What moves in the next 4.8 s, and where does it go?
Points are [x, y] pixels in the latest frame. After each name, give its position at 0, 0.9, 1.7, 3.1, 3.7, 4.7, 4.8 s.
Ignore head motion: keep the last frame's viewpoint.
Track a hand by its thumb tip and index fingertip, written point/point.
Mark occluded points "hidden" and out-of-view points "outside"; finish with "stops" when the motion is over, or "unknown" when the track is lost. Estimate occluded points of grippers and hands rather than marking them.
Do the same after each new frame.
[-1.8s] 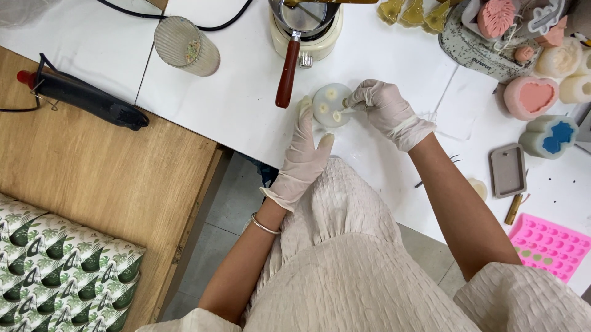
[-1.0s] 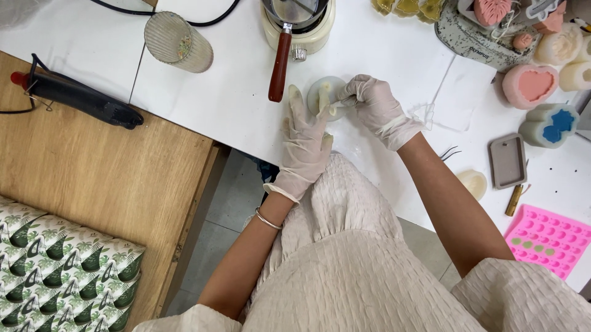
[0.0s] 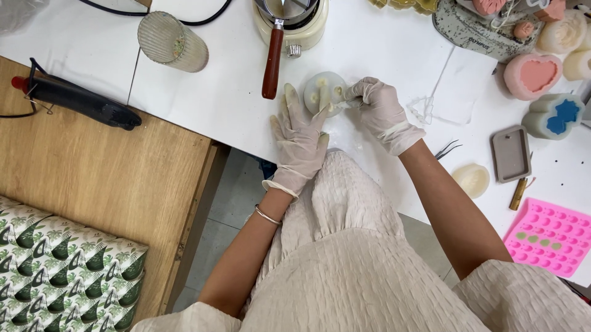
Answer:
small metal scraper blade: [343, 105] [345, 107] hidden outside hidden outside outside
left hand: [325, 138]/[329, 100] [328, 137]/[339, 98] [333, 144]/[339, 107] outside outside outside outside/[291, 7]
right hand: [356, 101]/[348, 98] [359, 96]/[352, 95] [342, 116]/[341, 112] outside outside outside [391, 7]/outside

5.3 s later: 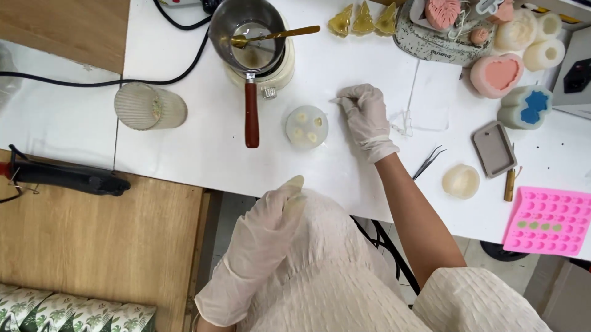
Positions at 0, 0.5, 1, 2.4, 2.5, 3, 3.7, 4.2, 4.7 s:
small metal scraper blade: [335, 101] [323, 107] [317, 118] [297, 89] [320, 105] [335, 132] [320, 133] [313, 132] [257, 50]
left hand: [298, 208]/[296, 186] [341, 167]/[321, 139] [335, 170]/[330, 153] [229, 139]/[224, 106] [253, 174]/[245, 134] [296, 193]/[286, 163] [313, 159]/[309, 132] [318, 159]/[306, 121] [246, 95]/[210, 44]
right hand: [344, 100]/[341, 99] [331, 109]/[329, 103] [326, 119]/[321, 115] [311, 99]/[296, 91] [329, 115]/[324, 107] [337, 138]/[340, 135] [324, 137]/[325, 133] [315, 135]/[314, 133] [285, 64]/[271, 51]

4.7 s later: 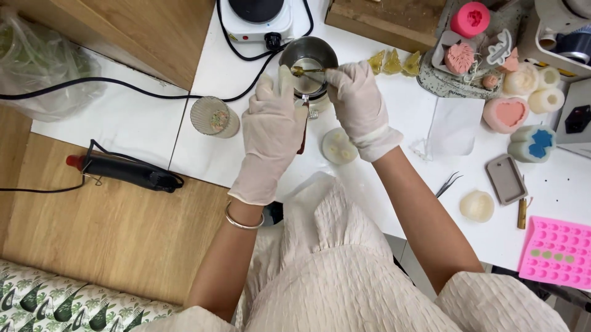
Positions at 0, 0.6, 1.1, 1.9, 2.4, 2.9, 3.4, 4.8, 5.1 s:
small metal scraper blade: [316, 76] [385, 152] [353, 149] [337, 163] [336, 159] stops
left hand: [303, 110]/[282, 67] [316, 73]/[311, 76] [320, 162]/[307, 135] [306, 211]/[292, 181] [330, 207]/[329, 188] [332, 205]/[328, 187] [329, 208]/[329, 183] stops
right hand: [336, 88]/[328, 77] [384, 162]/[389, 156] [360, 153]/[361, 145] [343, 167]/[338, 159] [345, 163]/[339, 157] [345, 160]/[341, 153] [345, 163]/[343, 159] [342, 158]/[341, 151] [342, 158]/[340, 153]

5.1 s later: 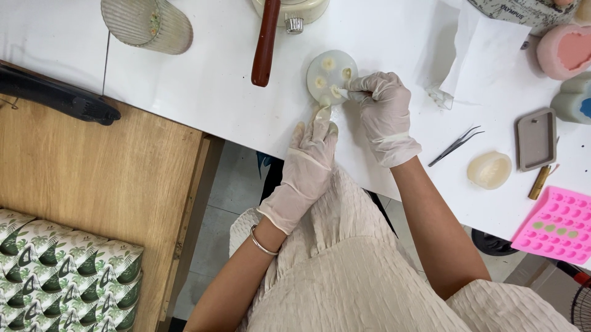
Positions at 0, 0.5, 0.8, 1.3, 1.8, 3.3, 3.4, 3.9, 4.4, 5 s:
small metal scraper blade: [343, 93] [341, 95] [340, 95] [339, 99] [341, 87] [338, 96] [339, 95] [352, 89] [355, 86] [355, 81]
left hand: [326, 157]/[333, 123] [326, 153]/[331, 123] [328, 154]/[332, 122] [330, 155]/[332, 123] [328, 155]/[333, 122] [329, 153]/[332, 120] [326, 150]/[330, 118] [330, 141]/[331, 115] [329, 115]/[343, 83] [349, 123]/[344, 79]
right hand: [352, 94]/[350, 87] [352, 95]/[350, 90] [352, 95]/[349, 90] [347, 101]/[345, 92] [351, 90]/[350, 80] [346, 80]/[360, 72] [351, 82]/[361, 80] [362, 90]/[359, 85] [363, 91]/[365, 88] [361, 88]/[363, 83]

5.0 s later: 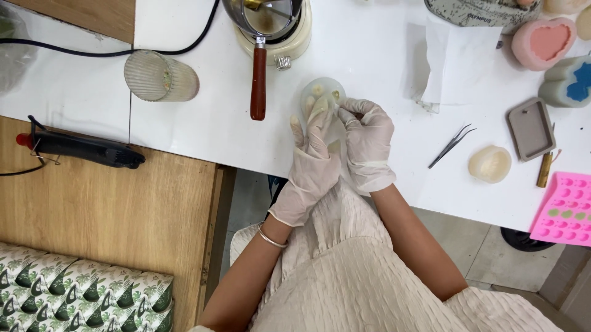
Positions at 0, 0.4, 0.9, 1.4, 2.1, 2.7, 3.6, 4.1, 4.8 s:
small metal scraper blade: [335, 105] [294, 4] outside outside outside outside [329, 96] [319, 91] [319, 90]
left hand: [335, 143]/[322, 106] [299, 55]/outside [292, 1]/outside [293, 7]/outside outside outside/[272, 1] [257, 171]/[229, 144] [239, 196]/[216, 167] [235, 199]/[215, 175]
right hand: [341, 111]/[343, 106] [306, 6]/outside outside outside outside [312, 14]/[318, 13] [341, 98]/[337, 90] [328, 95]/[322, 88] [327, 90]/[322, 86]

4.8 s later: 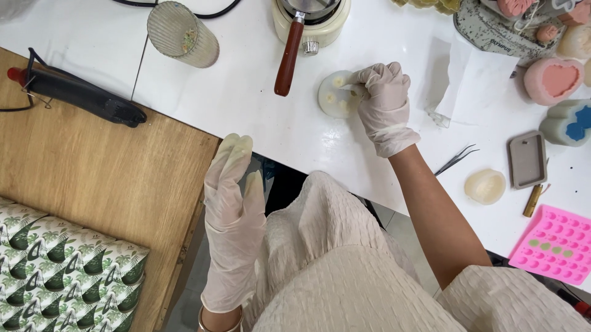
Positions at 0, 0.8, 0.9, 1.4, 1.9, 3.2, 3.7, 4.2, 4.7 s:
small metal scraper blade: [346, 88] [350, 90] [346, 99] [349, 96] [347, 99] [337, 98] [341, 109] [344, 114] [355, 110]
left hand: [257, 177]/[246, 148] [259, 175]/[253, 146] [258, 175]/[253, 145] [260, 176]/[257, 149] [260, 178]/[256, 149] [266, 176]/[265, 149] [268, 176]/[267, 153] [310, 171]/[300, 139] [307, 176]/[300, 146]
right hand: [354, 89]/[351, 84] [358, 93]/[356, 90] [355, 100]/[354, 95] [357, 100]/[352, 95] [354, 102]/[352, 99] [342, 99]/[343, 92] [347, 109]/[344, 104] [355, 119]/[353, 115] [364, 111]/[363, 105]

